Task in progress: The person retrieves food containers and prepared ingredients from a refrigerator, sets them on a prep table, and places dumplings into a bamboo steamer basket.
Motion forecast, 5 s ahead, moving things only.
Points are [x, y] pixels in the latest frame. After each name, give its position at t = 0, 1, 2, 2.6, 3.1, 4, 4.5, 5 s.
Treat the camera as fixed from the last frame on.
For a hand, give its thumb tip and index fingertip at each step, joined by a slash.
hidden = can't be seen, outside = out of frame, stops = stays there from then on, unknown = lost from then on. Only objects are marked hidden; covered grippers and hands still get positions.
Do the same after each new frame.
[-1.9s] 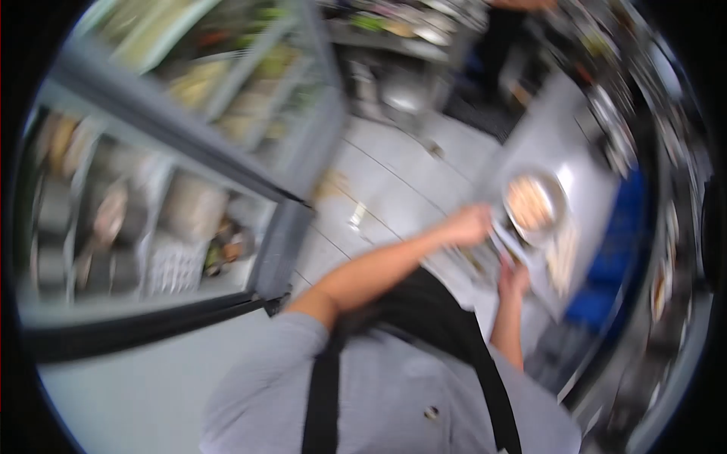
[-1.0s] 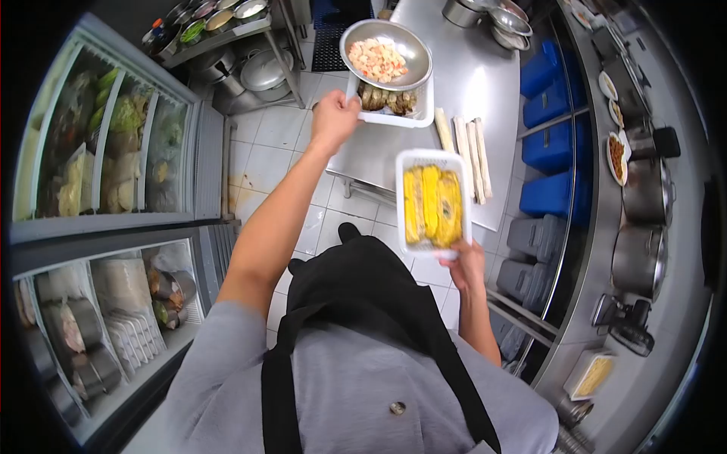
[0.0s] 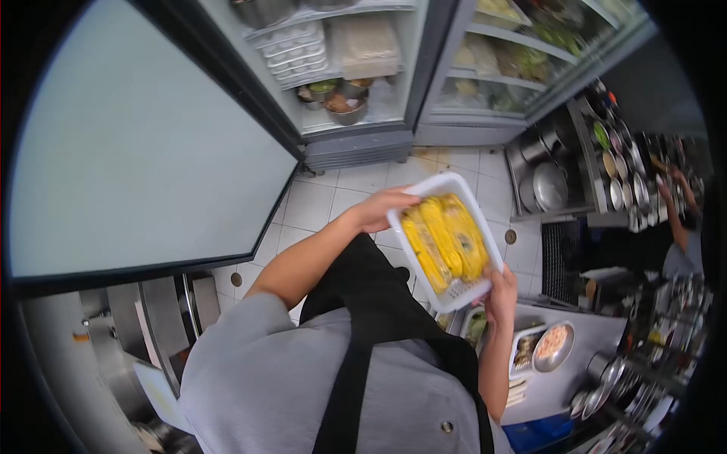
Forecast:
white basket of yellow rolls: [445, 242] outside outside outside outside outside outside outside
left hand: [418, 197]/[432, 193] outside outside outside outside outside outside outside
right hand: [488, 269]/[483, 258] outside outside outside outside outside [481, 110]/[483, 111] outside

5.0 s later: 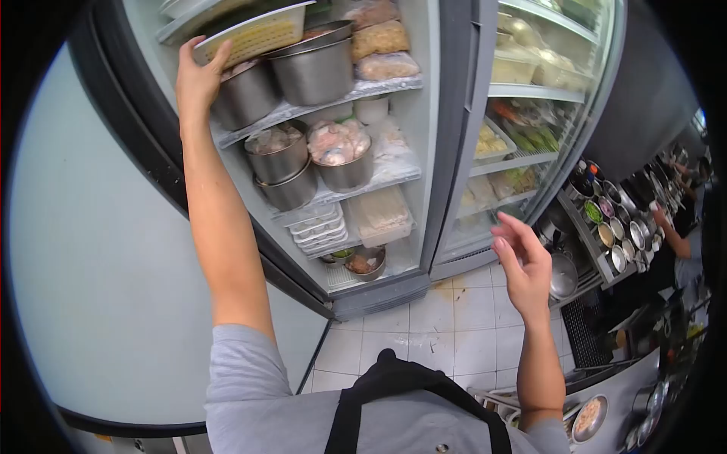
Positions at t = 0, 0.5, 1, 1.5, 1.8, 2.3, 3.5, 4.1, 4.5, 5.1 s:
white basket of yellow rolls: [252, 33] [233, 43] [472, 305] [642, 392] [619, 418] stops
steel pot of bagged raw meat: [244, 93] [244, 93] [244, 93] [246, 89] [247, 86] [249, 82] [248, 103] [578, 412] outside outside
steel pot of orange marinated meat: [314, 66] [314, 66] [314, 66] [314, 66] [314, 66] [314, 66] [392, 113] outside outside [624, 452]
left hand: [229, 42]/[196, 40] [191, 81]/[172, 95] [436, 332]/[426, 315] [502, 333]/[521, 305] [455, 296]/[470, 269] [256, 103]/[224, 86] [271, 120]/[248, 119] [561, 424]/[570, 408] outside outside
right hand: [500, 242]/[505, 216] [441, 217]/[442, 171] [520, 314]/[501, 306] [635, 423]/[636, 416] [613, 432]/[609, 434] [642, 324]/[650, 321] [357, 168]/[416, 143] outside unknown

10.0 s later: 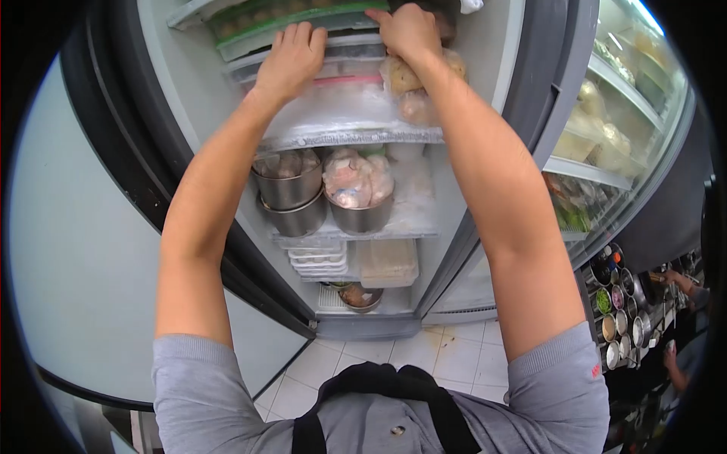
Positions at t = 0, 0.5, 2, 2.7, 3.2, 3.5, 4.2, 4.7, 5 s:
clear plastic dumpling box: [346, 54] [343, 58] [285, 84] [286, 86] [268, 187] [269, 180] [285, 177] stops
clear plastic lid with label: [346, 44] [343, 45] [280, 70] [281, 69] [260, 154] [264, 151] [280, 167] stops
stacked green-lidded food boxes: [298, 20] [295, 20] [241, 34] [268, 29] [293, 46] [302, 41] stops
left hand: [312, 52]/[317, 36] [315, 50]/[318, 38] [307, 64]/[318, 53] [301, 70]/[314, 52] [274, 178]/[301, 154] [266, 178]/[288, 158] [294, 216]/[284, 193] [294, 221]/[290, 198] [291, 223]/[287, 200]
right hand: [373, 12]/[392, 31] [376, 7]/[392, 18] outside/[333, 2] [331, 25]/[308, 14] [337, 26]/[337, 27] [365, 70]/[355, 62] [362, 83]/[379, 63] [351, 95]/[376, 63] [346, 89]/[372, 63]

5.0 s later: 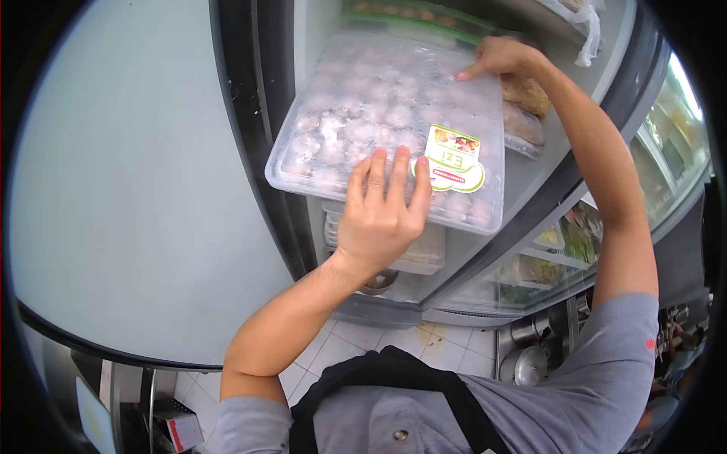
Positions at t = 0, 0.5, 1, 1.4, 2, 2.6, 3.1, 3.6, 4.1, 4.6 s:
clear plastic dumpling box: [392, 138] [397, 143] [441, 154] [439, 157] [440, 157] [435, 151] [437, 139] [431, 142] [427, 138] [440, 140]
clear plastic lid with label: [392, 127] [395, 119] [443, 78] [445, 81] [450, 86] [446, 82] [449, 71] [444, 74] [441, 71] [452, 73]
handful of seaweed-wrapped dumplings: hidden hidden [512, 173] [512, 173] [494, 177] [490, 171] [490, 159] [478, 147] [480, 136] [490, 125]
left hand: [411, 185]/[418, 161] [415, 160]/[436, 126] [404, 154]/[453, 108] [398, 162]/[443, 111] [395, 154]/[458, 119] [398, 156]/[459, 115] [422, 154]/[472, 96] [419, 154]/[467, 99] [424, 146]/[465, 96] [425, 158]/[480, 99]
right hand: [463, 81]/[481, 67] [523, 67]/[504, 75] [552, 70]/[525, 58] [509, 193]/[482, 150] [494, 193]/[474, 149] [496, 190]/[468, 150] [490, 178]/[462, 127] [475, 179]/[456, 135] [460, 156]/[460, 120] [472, 150]/[477, 114]

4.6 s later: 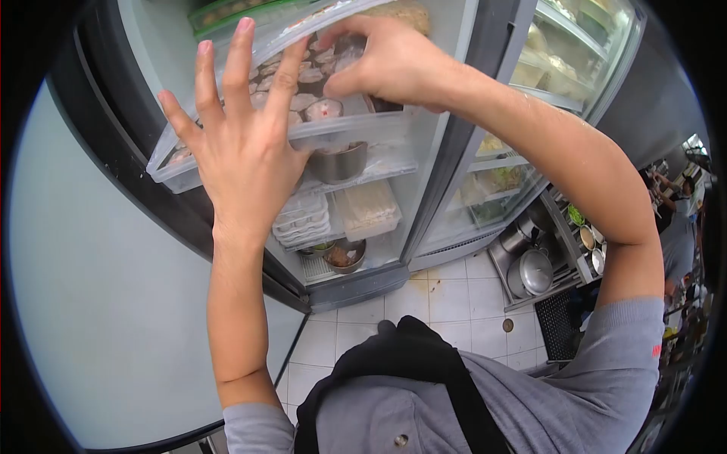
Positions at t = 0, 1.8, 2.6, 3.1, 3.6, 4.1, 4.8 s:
clear plastic dumpling box: [298, 104] hidden [306, 108] [313, 95] outside outside outside
clear plastic lid with label: [278, 36] hidden [302, 78] [306, 70] outside outside outside
handful of seaweed-wrapped dumplings: [352, 62] outside hidden hidden hidden hidden hidden
left hand: [299, 127]/[311, 44] [366, 126]/[393, 81] [252, 164]/[247, 97] [221, 177]/[216, 134] [216, 16]/outside [209, 6]/[203, 17] [206, 10]/[218, 10]
right hand: [334, 96]/[333, 59] [594, 442]/[605, 435] [425, 99]/[410, 67] [434, 83]/[421, 59] outside outside outside

